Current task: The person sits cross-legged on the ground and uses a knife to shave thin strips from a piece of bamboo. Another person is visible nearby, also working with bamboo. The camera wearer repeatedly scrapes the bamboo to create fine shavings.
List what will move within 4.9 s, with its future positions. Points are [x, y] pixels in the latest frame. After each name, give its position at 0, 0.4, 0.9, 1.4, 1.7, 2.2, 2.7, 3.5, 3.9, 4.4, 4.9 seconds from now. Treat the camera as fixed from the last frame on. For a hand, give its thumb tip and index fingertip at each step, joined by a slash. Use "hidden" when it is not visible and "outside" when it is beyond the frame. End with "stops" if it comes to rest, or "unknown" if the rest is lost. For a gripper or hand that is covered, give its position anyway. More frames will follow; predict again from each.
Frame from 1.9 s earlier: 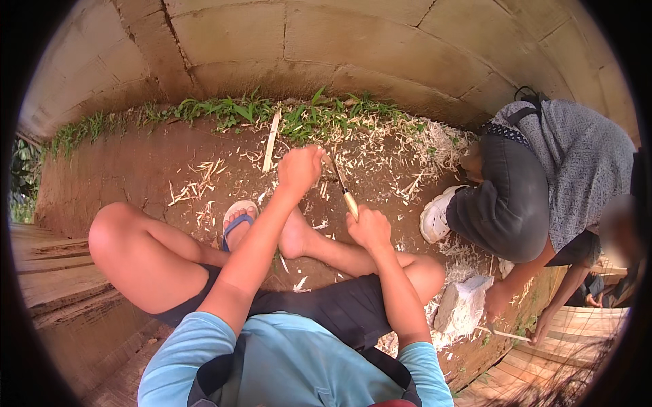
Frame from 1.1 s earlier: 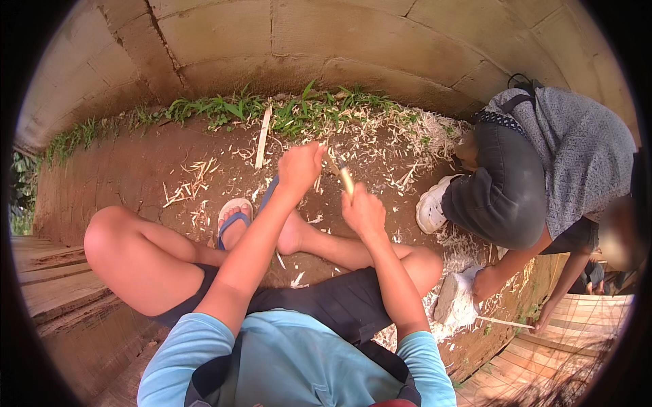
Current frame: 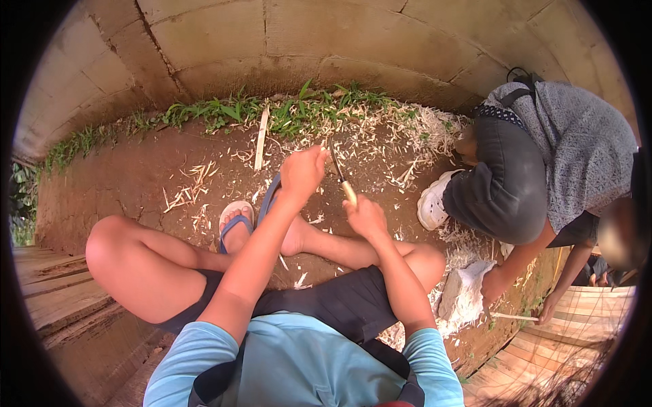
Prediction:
curved knife with wooden handle: [341, 178] [357, 159] [365, 163] [341, 184] [337, 173] [332, 182] [403, 180] [347, 188] [340, 190] [323, 197] [341, 172]
short bamboo strip: [327, 159] [326, 160] [329, 160] [324, 159] [323, 158] [312, 153] [318, 156] [323, 160] [321, 158] [305, 165] [313, 149]
left hand: [325, 151]/[317, 158] [325, 150]/[317, 156] [329, 153]/[320, 159] [321, 151]/[313, 159] [317, 148]/[311, 155] [306, 144]/[299, 152] [304, 142]/[300, 149] [316, 147]/[310, 154] [315, 146]/[310, 149] [306, 142]/[294, 149] [304, 153]/[302, 145]
right hand: [347, 198]/[358, 202] [361, 185]/[368, 187] [356, 192]/[366, 195] [347, 207]/[357, 207] [343, 192]/[351, 185] [339, 206]/[350, 203] [351, 181]/[362, 178] [353, 207]/[364, 209] [344, 210]/[354, 212] [336, 210]/[344, 211] [355, 185]/[362, 184]

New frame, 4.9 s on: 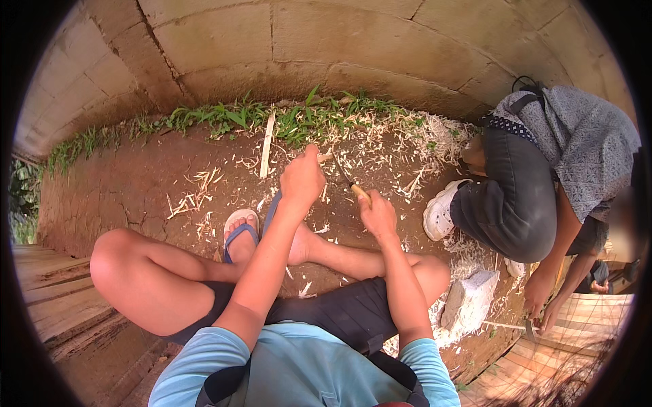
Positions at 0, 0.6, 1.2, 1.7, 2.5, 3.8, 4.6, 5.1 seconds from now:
curved knife with wooden handle: [349, 182] [346, 183] [339, 183] [339, 187] [341, 199] [334, 189] stops
short bamboo strip: [322, 159] [326, 172] [323, 164] [323, 168] [319, 177] [318, 177] [326, 183] [326, 182]
left hand: [313, 163]/[311, 155] [319, 167]/[319, 162] [321, 166]/[317, 158] [324, 170]/[320, 164] [314, 178]/[314, 172] [307, 163]/[315, 174] [319, 177]/[321, 178] [317, 174]/[321, 177]
right hand: [363, 196]/[370, 195] [355, 200]/[364, 196] [350, 201]/[359, 199] [353, 215]/[362, 209] [349, 217]/[358, 210] [342, 214]/[352, 207] [349, 209]/[359, 204] [346, 209]/[357, 203]

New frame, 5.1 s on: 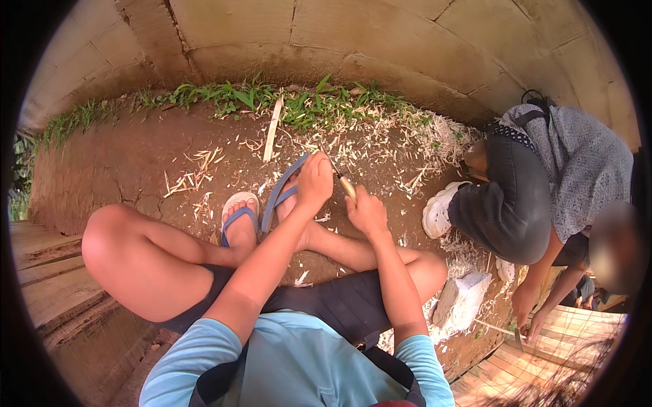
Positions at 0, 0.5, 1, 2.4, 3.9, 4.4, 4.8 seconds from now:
curved knife with wooden handle: [338, 174] [341, 170] [349, 162] [335, 180] [342, 183] [351, 178] [344, 190]
left hand: [324, 161]/[327, 165] [320, 160]/[319, 163] [316, 159]/[312, 160] [305, 154]/[308, 156] [319, 156]/[321, 158] [335, 156]/[325, 176] [325, 160]/[317, 174]
right hand: [348, 199]/[360, 194] [351, 194]/[361, 195] [353, 191]/[363, 191] [347, 207]/[355, 202] [352, 207]/[360, 203] [354, 196]/[362, 193] [348, 215]/[359, 213]

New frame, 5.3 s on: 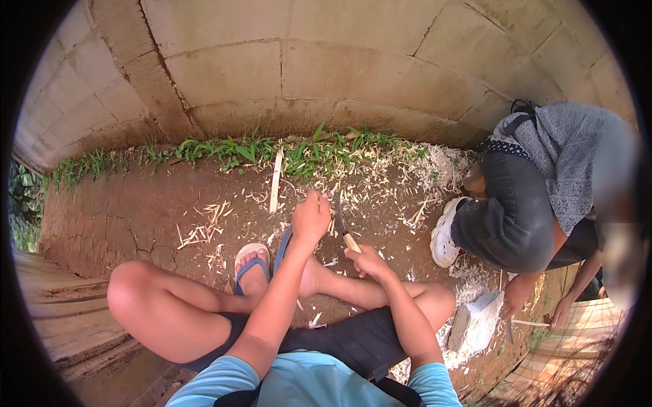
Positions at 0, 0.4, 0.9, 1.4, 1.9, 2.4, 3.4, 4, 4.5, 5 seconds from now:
curved knife with wooden handle: [343, 230] [341, 230] [339, 225] [365, 209] [331, 240] [335, 237] [340, 215] [393, 199] [343, 229] [342, 232]
short bamboo strip: [325, 207] [331, 218] [330, 201] [327, 224] [329, 208] [333, 208] [321, 206] stops
left hand: [326, 195]/[319, 199] [325, 197]/[320, 202] [335, 194]/[328, 197] [326, 201]/[319, 202] [332, 203]/[327, 202] [336, 206]/[330, 204] [310, 194]/[305, 195] [319, 195]/[311, 194] stops
right hand: [348, 249]/[353, 253] [344, 251]/[357, 247] [339, 249]/[351, 250] [368, 236]/[373, 235] [338, 263]/[348, 262] [349, 251]/[356, 250] [350, 237]/[357, 235] [373, 223]/[378, 220] [350, 250]/[360, 250] [349, 257]/[357, 251]

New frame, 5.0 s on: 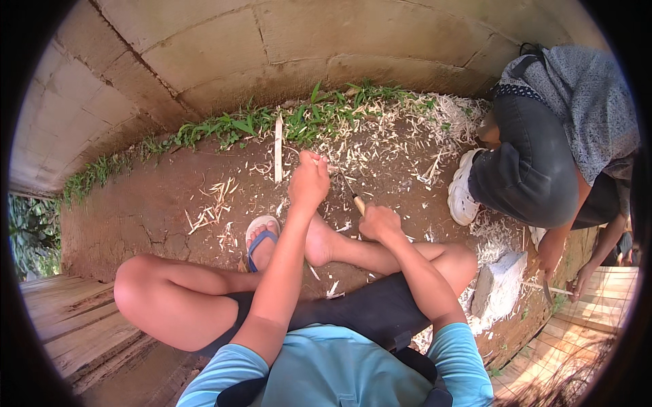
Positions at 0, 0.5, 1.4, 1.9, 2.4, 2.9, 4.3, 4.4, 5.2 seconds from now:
curved knife with wooden handle: [354, 193] [405, 172] [359, 188] [352, 184] [353, 187] [350, 172] [352, 196] [352, 196] [348, 191]
right hand: [363, 220]/[372, 213] [372, 183]/[380, 176] [367, 210]/[379, 207] [359, 211]/[371, 207] [361, 212]/[373, 206] [359, 197]/[365, 194] [356, 219]/[368, 214] [356, 219]/[367, 215] [350, 216]/[357, 216]

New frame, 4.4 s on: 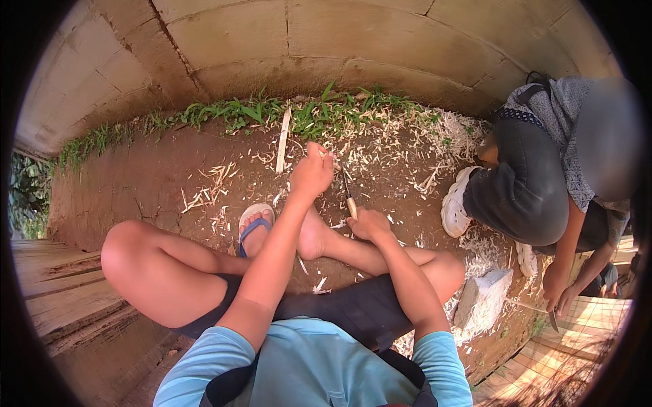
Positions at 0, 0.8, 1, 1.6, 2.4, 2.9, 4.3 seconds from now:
curved knife with wooden handle: [348, 195] [344, 190] [376, 162] [351, 188] [354, 187] [349, 176] [357, 175]
short bamboo strip: [328, 156] [328, 160] [335, 163] [325, 155] [335, 157] [337, 166] [336, 165]
left hand: [330, 154]/[318, 150] [328, 154]/[318, 149] [327, 156]/[318, 150] [328, 153]/[318, 149] [336, 158]/[328, 154] [340, 165]/[334, 159] [332, 160]/[324, 153]
right hand: [349, 218]/[360, 216] [345, 214]/[351, 215] [372, 188]/[379, 179] [355, 207]/[365, 211] [358, 201]/[366, 208] [352, 198]/[361, 201] [359, 200]/[366, 200]

